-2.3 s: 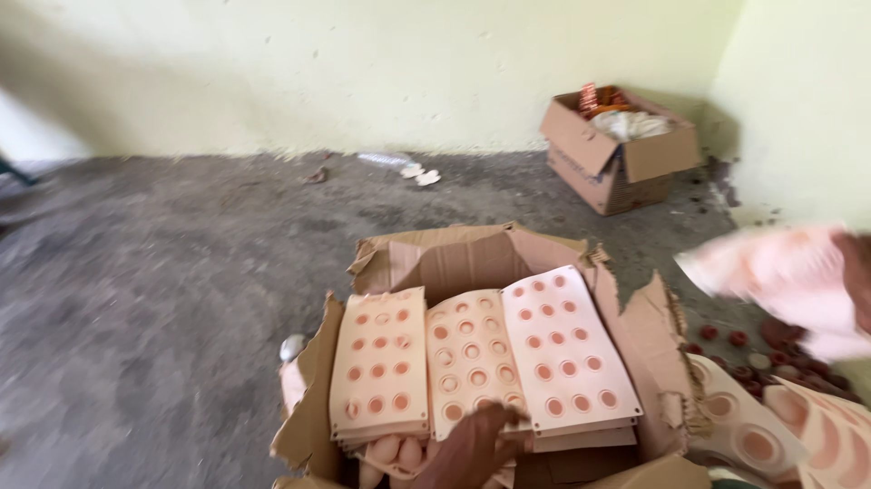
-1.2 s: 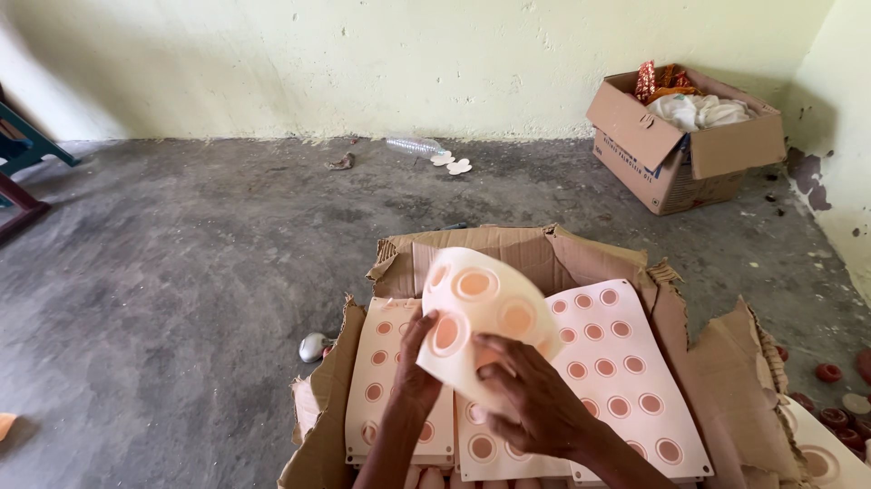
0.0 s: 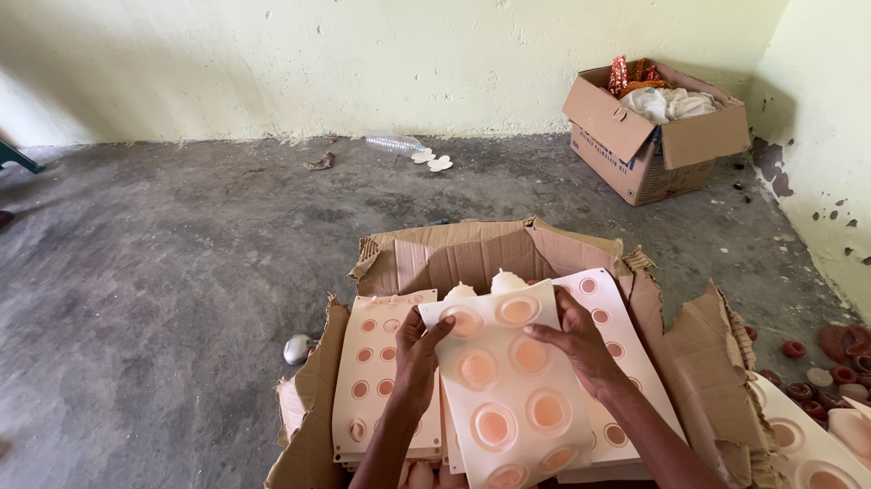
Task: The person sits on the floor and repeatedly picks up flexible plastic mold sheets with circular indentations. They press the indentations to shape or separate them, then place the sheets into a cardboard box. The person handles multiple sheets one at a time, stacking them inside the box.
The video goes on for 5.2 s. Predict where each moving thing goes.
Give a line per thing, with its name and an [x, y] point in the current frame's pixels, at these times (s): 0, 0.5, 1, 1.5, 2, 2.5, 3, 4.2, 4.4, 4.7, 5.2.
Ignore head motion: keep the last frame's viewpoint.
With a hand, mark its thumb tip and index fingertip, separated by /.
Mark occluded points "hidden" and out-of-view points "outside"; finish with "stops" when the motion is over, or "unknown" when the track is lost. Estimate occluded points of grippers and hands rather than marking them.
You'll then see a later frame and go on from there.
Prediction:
pink silicone mold sheet with eight large cavities: [512, 384] [517, 389] [517, 389] [512, 397] [507, 396] [508, 402] [513, 415] [519, 410] [517, 412] [520, 411] [533, 389]
left hand: [450, 316]/[447, 307] [458, 320]/[468, 315] [457, 324]/[461, 313] [499, 356]/[473, 296] [490, 346]/[467, 295] [489, 343]/[479, 312] [493, 344]/[482, 358] [472, 327]/[486, 319] [476, 327]/[495, 324] [473, 324]/[481, 319] [479, 325]/[487, 321]
right hand: [525, 330]/[529, 293] [537, 306]/[528, 304] [541, 303]/[535, 301] [510, 345]/[516, 321] [498, 352]/[513, 293] [506, 348]/[505, 326] [508, 341]/[515, 332] [508, 330]/[522, 343] [507, 334]/[524, 346] [515, 325]/[531, 343] [563, 294]/[546, 303]

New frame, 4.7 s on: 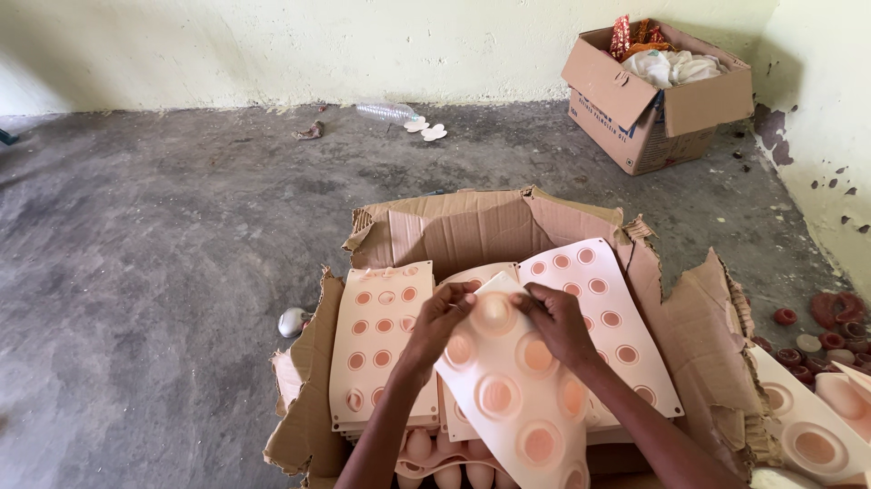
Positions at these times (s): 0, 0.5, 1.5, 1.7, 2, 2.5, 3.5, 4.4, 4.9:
pink silicone mold sheet with eight large cavities: [517, 380] [530, 359] [534, 363] [535, 364] [533, 362] [533, 358] [542, 354] [540, 353] [502, 343]
left hand: [471, 295]/[478, 290] [478, 296]/[485, 292] [475, 295]/[494, 297] [472, 293]/[495, 296] [468, 292]/[486, 293] [466, 291]/[479, 287] [507, 335]/[496, 328] [504, 332]/[502, 324] [449, 306]/[464, 299]
right hand: [513, 296]/[529, 314] [563, 264]/[545, 274] [556, 265]/[545, 280] [556, 266]/[543, 278] [556, 264]/[543, 279] [564, 263]/[547, 273] [583, 257]/[566, 263] [579, 257]/[561, 262] [528, 292]/[516, 305]

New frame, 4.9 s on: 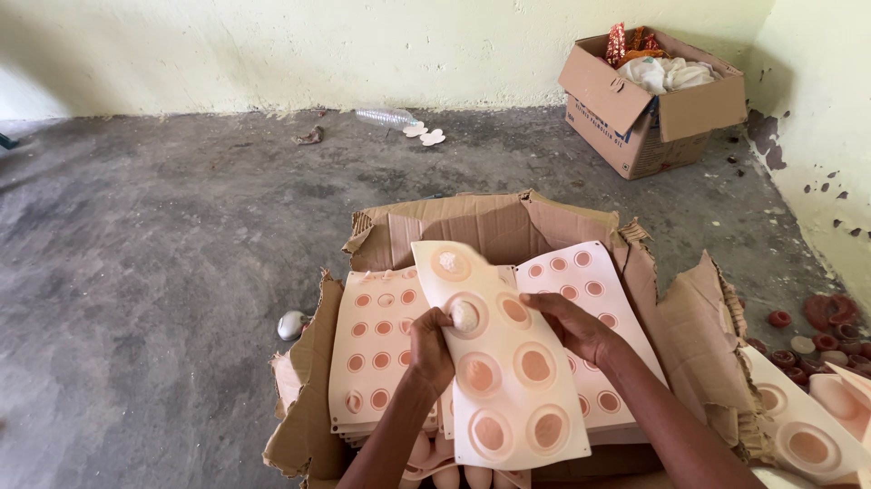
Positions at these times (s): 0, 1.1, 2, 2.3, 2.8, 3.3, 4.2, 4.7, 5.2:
pink silicone mold sheet with eight large cavities: [501, 348] [491, 340] [487, 340] [486, 338] [488, 339] [487, 336] [489, 337] [496, 333] [524, 324]
left hand: [449, 312]/[463, 305] [481, 314]/[477, 320] [490, 310]/[480, 316] [480, 304]/[471, 304] [485, 305]/[475, 309] [484, 307]/[474, 313] [481, 306]/[471, 312] [456, 291]/[459, 288] [505, 344]/[497, 333]
right hand: [526, 297]/[514, 310] [549, 273]/[519, 284] [519, 317]/[512, 303] [523, 321]/[513, 309] [524, 319]/[517, 310] [520, 303]/[511, 301] [524, 305]/[511, 295] [538, 285]/[521, 285] [568, 270]/[556, 267]

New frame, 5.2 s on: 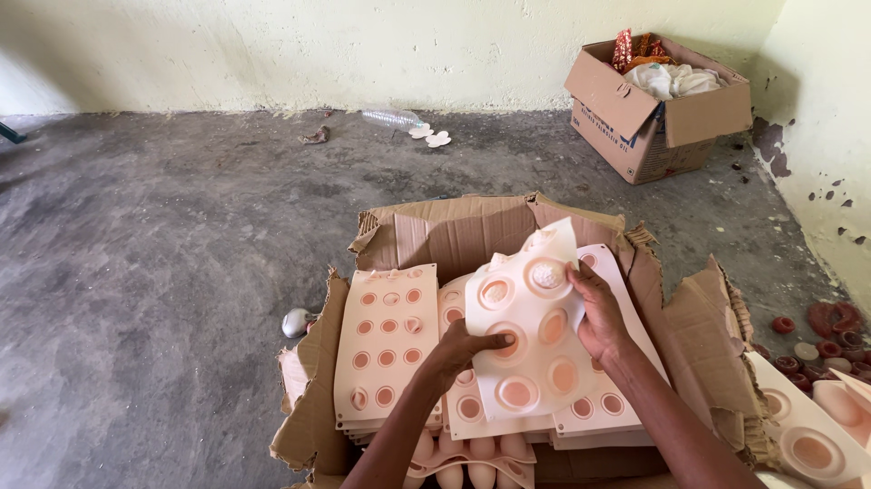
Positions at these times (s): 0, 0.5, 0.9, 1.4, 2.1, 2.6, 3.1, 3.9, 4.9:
pink silicone mold sheet with eight large cavities: [528, 321] [528, 320] [526, 320] [522, 318] [526, 319] [527, 315] [518, 311] [502, 321] [494, 325]
left hand: [510, 340]/[501, 329] [497, 336]/[484, 325] [491, 324]/[481, 323] [492, 309]/[495, 312] [489, 304]/[496, 301] [501, 318]/[497, 298] [489, 309]/[485, 294] [460, 292]/[457, 279] [472, 304]/[465, 287]
right hand: [573, 268]/[561, 264] [574, 263]/[564, 261] [572, 264]/[561, 262] [570, 265]/[560, 261] [569, 263]/[558, 258] [560, 268]/[559, 254] [547, 278]/[554, 258] [535, 289]/[529, 310] [524, 313]/[515, 315]

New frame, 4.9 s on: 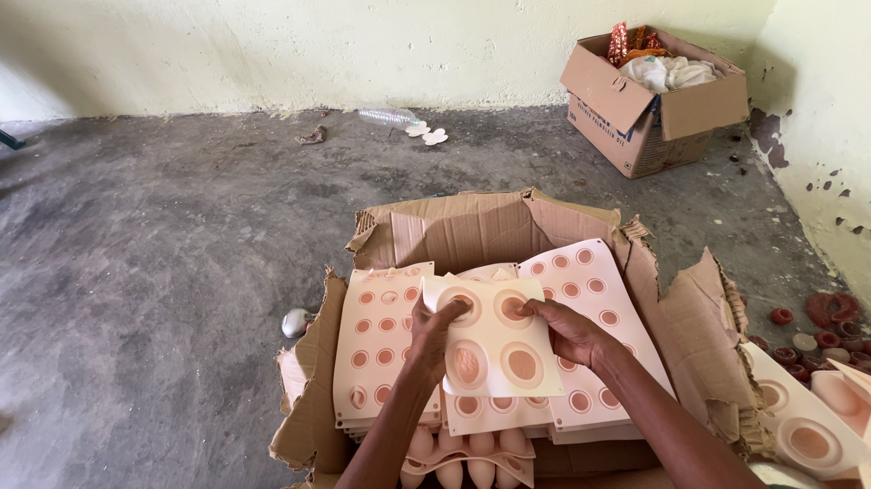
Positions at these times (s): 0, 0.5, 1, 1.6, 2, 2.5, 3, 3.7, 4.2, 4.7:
pink silicone mold sheet with eight large cavities: [490, 323] [492, 322] [490, 313] [503, 326] [505, 336] [501, 343] [502, 351] stops
left hand: [467, 302]/[460, 286] [464, 297]/[454, 287] [465, 295]/[450, 280] [505, 322]/[494, 300] [501, 323]/[494, 322] [494, 318]/[484, 321] [495, 319]/[484, 323] [493, 311]/[482, 317] stops
right hand: [520, 310]/[512, 312] [524, 304]/[521, 300] [529, 292]/[514, 277] [519, 301]/[519, 278] [510, 311]/[512, 278] [508, 323]/[514, 278] [509, 321]/[511, 276] [514, 330]/[509, 263] stops

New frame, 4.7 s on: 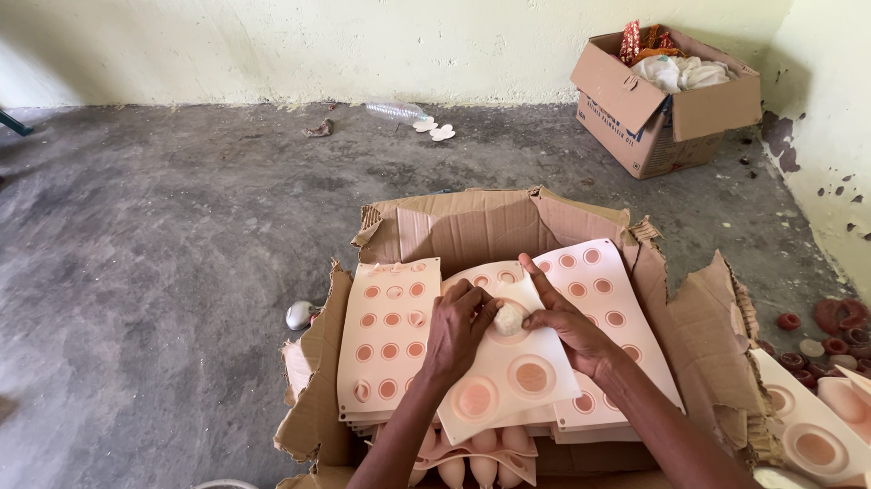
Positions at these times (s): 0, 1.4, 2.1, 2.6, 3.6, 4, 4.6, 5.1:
pink silicone mold sheet with eight large cavities: [505, 350] [535, 299] [527, 294] [511, 287] [506, 282] [511, 279] [492, 295] [497, 291]
left hand: [501, 302]/[488, 308] [498, 311]/[491, 307] [470, 286]/[495, 288] [478, 302]/[449, 258] [468, 294]/[441, 260] [517, 330]/[510, 334] [500, 318]/[497, 316] [508, 320]/[516, 317]
right hand: [527, 325]/[520, 260] [579, 279]/[594, 232] [566, 281]/[588, 233] [544, 279]/[574, 258] [536, 300]/[528, 298] [543, 287]/[539, 286] [514, 316]/[512, 303] [531, 299]/[525, 294]

